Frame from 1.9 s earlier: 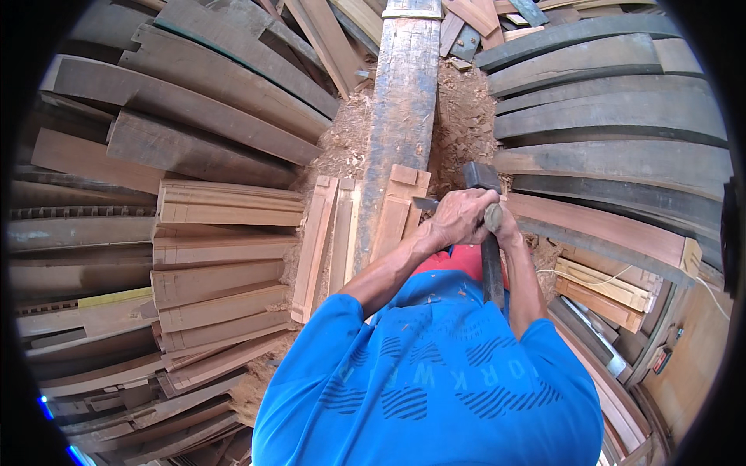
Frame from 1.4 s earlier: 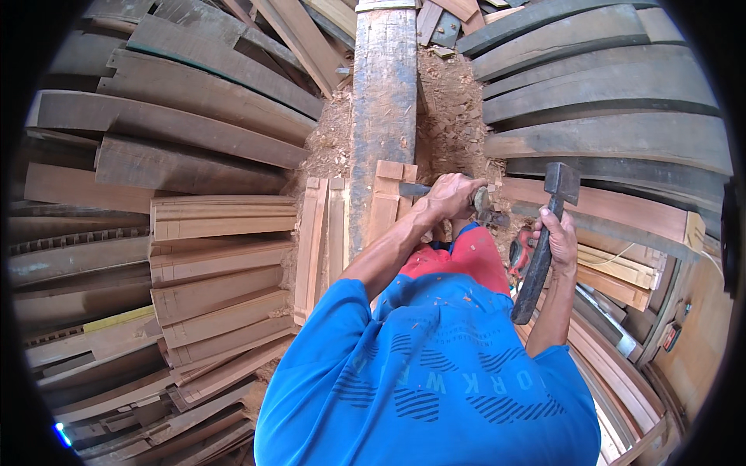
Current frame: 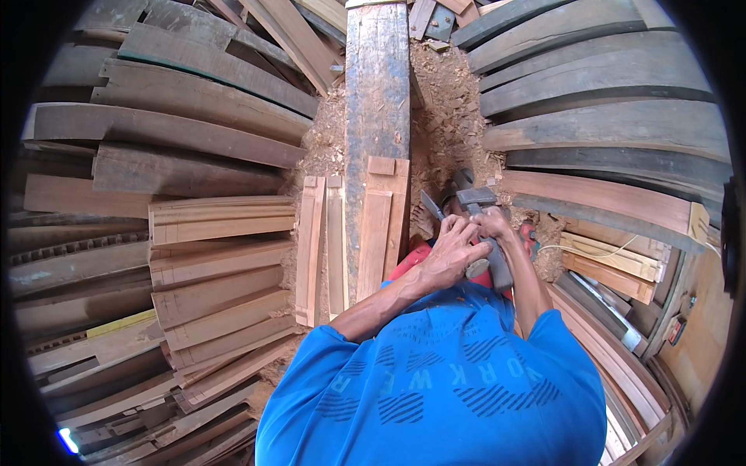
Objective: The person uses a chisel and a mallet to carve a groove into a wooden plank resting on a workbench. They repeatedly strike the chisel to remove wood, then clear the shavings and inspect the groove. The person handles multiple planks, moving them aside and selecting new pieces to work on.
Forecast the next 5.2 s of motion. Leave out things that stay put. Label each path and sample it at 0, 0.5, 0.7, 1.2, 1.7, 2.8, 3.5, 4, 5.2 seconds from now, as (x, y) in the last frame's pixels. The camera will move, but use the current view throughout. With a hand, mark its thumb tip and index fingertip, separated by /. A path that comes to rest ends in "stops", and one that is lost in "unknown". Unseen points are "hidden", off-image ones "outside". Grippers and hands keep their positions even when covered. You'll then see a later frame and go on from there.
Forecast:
wood-handled steel chisel: (451, 233) (452, 216) (456, 219) (481, 204) (468, 211) (512, 159) (433, 171) (428, 165) (432, 93)
dark block-headed mallet: (487, 228) (470, 200) (459, 195) (489, 186) (473, 197) (526, 151) (459, 163) (446, 162) (538, 151)
reddish grooved wooden plank: (380, 230) (380, 230) (380, 230) (380, 238) (368, 237) (361, 177) (364, 147) stops
left hand: (475, 265)/(487, 250) (481, 251)/(492, 238) (476, 247)/(488, 234) (404, 255)/(359, 226) (381, 257)/(349, 218) (373, 171)/(338, 162) (333, 173)/(314, 154) (414, 179)/(434, 140) (453, 106)/(452, 99)
right hand: (472, 219)/(471, 222) (463, 197)/(459, 195) (456, 205)/(450, 201) (475, 179)/(475, 176) (461, 192)/(460, 191) (517, 140)/(513, 141) (451, 151)/(450, 152) (443, 146)/(440, 147) (526, 134)/(523, 139)

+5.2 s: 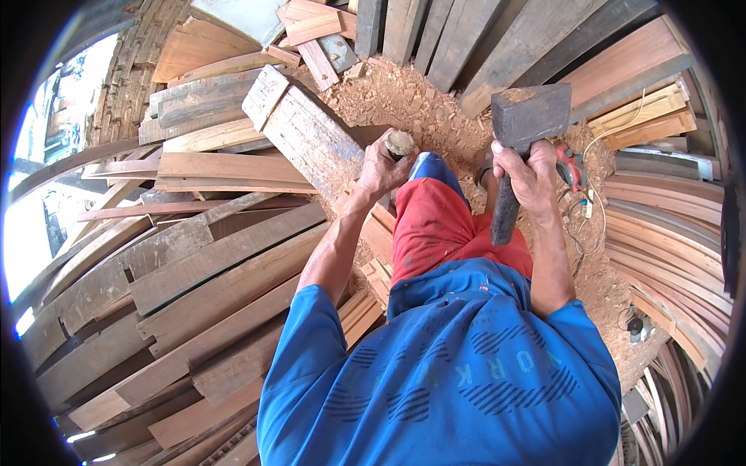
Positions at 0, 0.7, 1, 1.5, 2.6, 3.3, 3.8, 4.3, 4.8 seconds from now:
wood-handled steel chisel: (389, 155) (399, 164) (400, 163) (401, 163) (407, 163) (411, 165) (405, 163) (403, 177) (402, 170)
dark block-headed mallet: (520, 151) (477, 157) (479, 155) (466, 154) (458, 157) (467, 154) (474, 156) (453, 164) (464, 156)
left hand: (415, 149)/(410, 142) (424, 162)/(416, 158) (425, 159)/(415, 158) (424, 162)/(416, 156) (428, 163)/(421, 154) (433, 169)/(425, 158) (427, 167)/(420, 159) (429, 173)/(419, 165) (424, 173)/(415, 163)
right hand: (496, 146)/(497, 150) (456, 160)/(465, 150) (457, 156)/(465, 142) (452, 163)/(461, 151) (448, 166)/(460, 160) (455, 162)/(466, 156) (453, 161)/(465, 152) (447, 174)/(458, 165) (448, 165)/(461, 158)

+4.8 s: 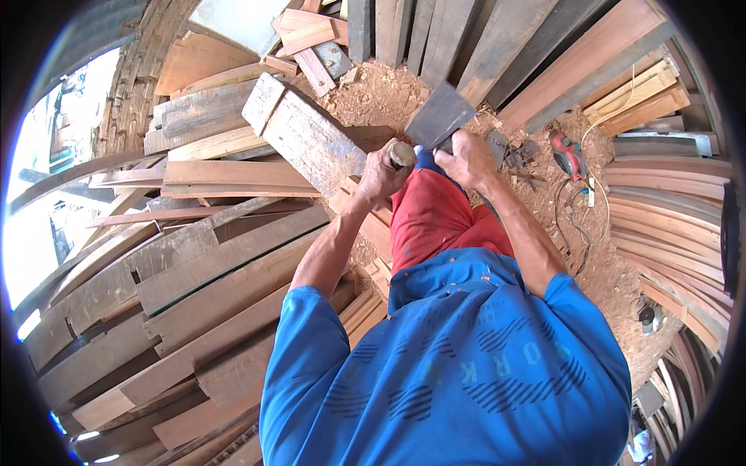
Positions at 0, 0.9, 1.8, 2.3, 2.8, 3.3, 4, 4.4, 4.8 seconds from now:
wood-handled steel chisel: (394, 163) (390, 158) (389, 167) (397, 163) (383, 158) (387, 163) (396, 160) (380, 156) (387, 159)
dark block-headed mallet: (452, 144) (448, 150) (448, 149) (463, 146) (479, 142) (452, 146) (448, 151) (487, 141) (477, 138)
left hand: (416, 165)/(406, 156) (408, 163)/(404, 151) (415, 160)/(403, 154) (417, 162)/(409, 155) (407, 155)/(397, 151) (410, 160)/(399, 154) (410, 163)/(407, 154) (404, 150)/(396, 149) (411, 153)/(403, 151)
right hand: (437, 154)/(450, 148) (434, 162)/(442, 149) (436, 158)/(448, 149) (437, 149)/(448, 144) (453, 139)/(463, 128) (431, 152)/(441, 142) (437, 165)/(449, 154) (459, 138)/(468, 130) (448, 137)/(458, 129)

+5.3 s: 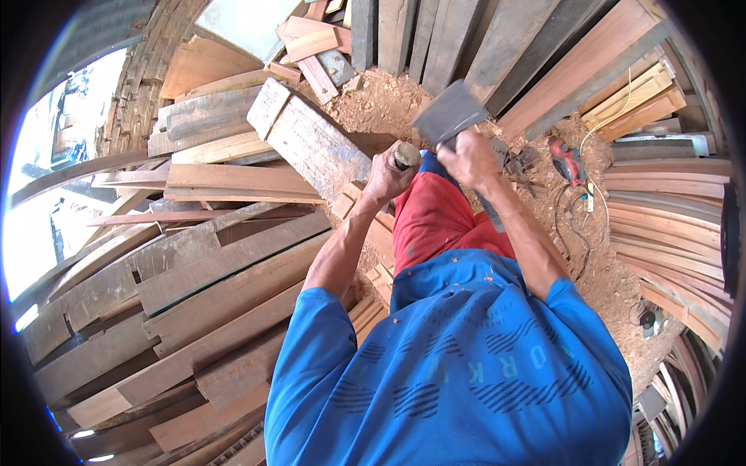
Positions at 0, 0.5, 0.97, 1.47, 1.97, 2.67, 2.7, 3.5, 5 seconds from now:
wood-handled steel chisel: (399, 163) (398, 169) (388, 158) (392, 165) (395, 172) (386, 162) (387, 163) (359, 244) (316, 164)
dark block-headed mallet: (462, 146) (447, 157) (492, 139) (468, 148) (451, 153) (483, 143) (480, 143) (510, 201) (387, 124)
reddish grooved wooden plank: (384, 238) (384, 238) (384, 238) (384, 238) (384, 238) (384, 238) (384, 238) (384, 238) (336, 178)
left hand: (421, 160)/(412, 155) (418, 167)/(411, 161) (411, 152)/(404, 146) (413, 161)/(405, 155) (417, 164)/(408, 157) (407, 158)/(398, 153) (408, 159)/(400, 154) (374, 240)/(350, 234) (326, 156)/(303, 166)
right hand: (440, 152)/(452, 145) (440, 167)/(452, 157) (464, 131)/(473, 122) (444, 151)/(454, 141) (441, 162)/(454, 153) (456, 140)/(465, 137) (452, 143)/(461, 139) (501, 194)/(502, 192) (366, 129)/(364, 124)

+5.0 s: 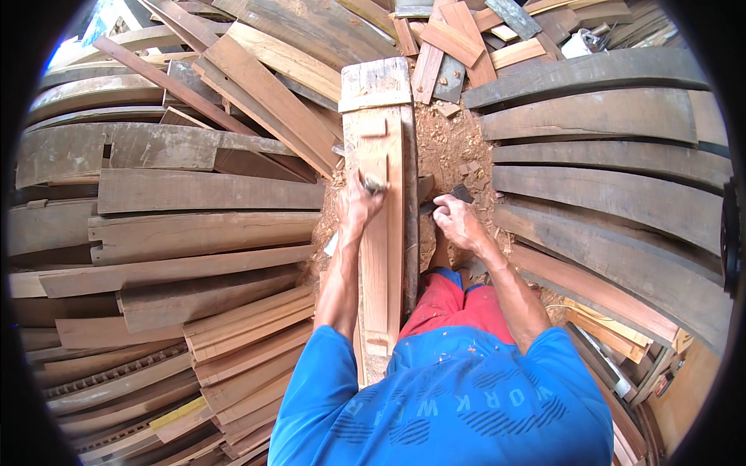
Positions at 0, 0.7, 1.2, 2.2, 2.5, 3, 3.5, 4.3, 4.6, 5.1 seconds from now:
wood-handled steel chisel: (369, 184) (360, 139) (367, 109) (374, 92) (369, 111) (370, 112) (365, 87) (457, 189) (475, 225) (507, 244)
reddish grooved wooden plank: (380, 227) (384, 210) (384, 210) (384, 210) (384, 210) (384, 210) (384, 210) (384, 210) (384, 210) (382, 240)
left hand: (384, 189)/(355, 172) (386, 125)/(380, 131) (390, 89)/(389, 98) (396, 77)/(395, 85) (391, 91)/(389, 101) (392, 90)/(386, 93) (391, 74)/(387, 77) (483, 211)/(482, 188) (444, 251)/(408, 212) (401, 267)/(356, 237)
right hand: (441, 214)/(441, 200) (394, 192)/(400, 185) (392, 165)/(399, 162) (394, 145)/(402, 143) (394, 164)/(407, 167) (390, 156)/(398, 154) (393, 145)/(404, 146) (450, 176)/(439, 181) (470, 207)/(463, 203) (499, 229)/(498, 229)

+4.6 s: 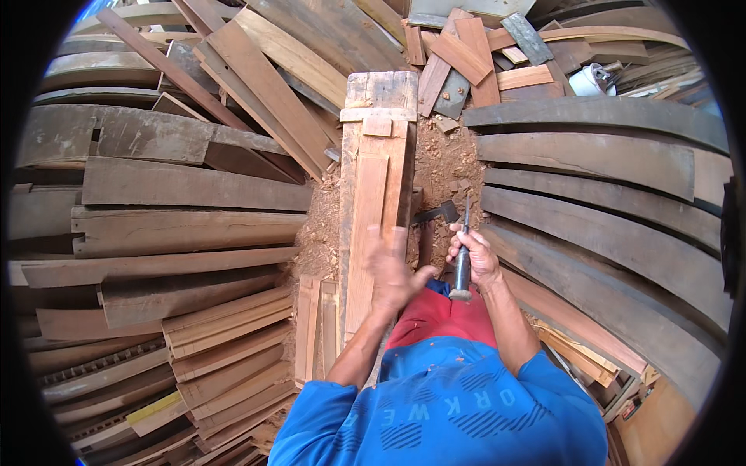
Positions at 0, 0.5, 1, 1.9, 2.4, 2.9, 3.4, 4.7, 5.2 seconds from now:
wood-handled steel chisel: (464, 252) (493, 270) (480, 283) (442, 291) (418, 284) (405, 277) (427, 249) (389, 212) (380, 253)
reddish grooved wooden plank: (372, 231) (369, 256) (363, 263) (358, 306) (363, 313) (376, 321) (385, 309) (371, 319) (372, 335)
left hand: (431, 274)/(400, 234) (386, 284)/(344, 250) (378, 297)/(346, 260) (371, 338)/(352, 313) (373, 364)/(352, 339) (402, 365)/(369, 344) (408, 355)/(370, 338) (353, 378)/(344, 374) (363, 389)/(375, 379)
right hand: (461, 234)/(454, 228) (487, 256)/(486, 255) (471, 270)/(473, 269) (431, 282)/(432, 280) (400, 265)/(409, 266) (384, 270)/(398, 272) (395, 248)/(404, 233) (374, 214)/(388, 218) (357, 253)/(379, 254)

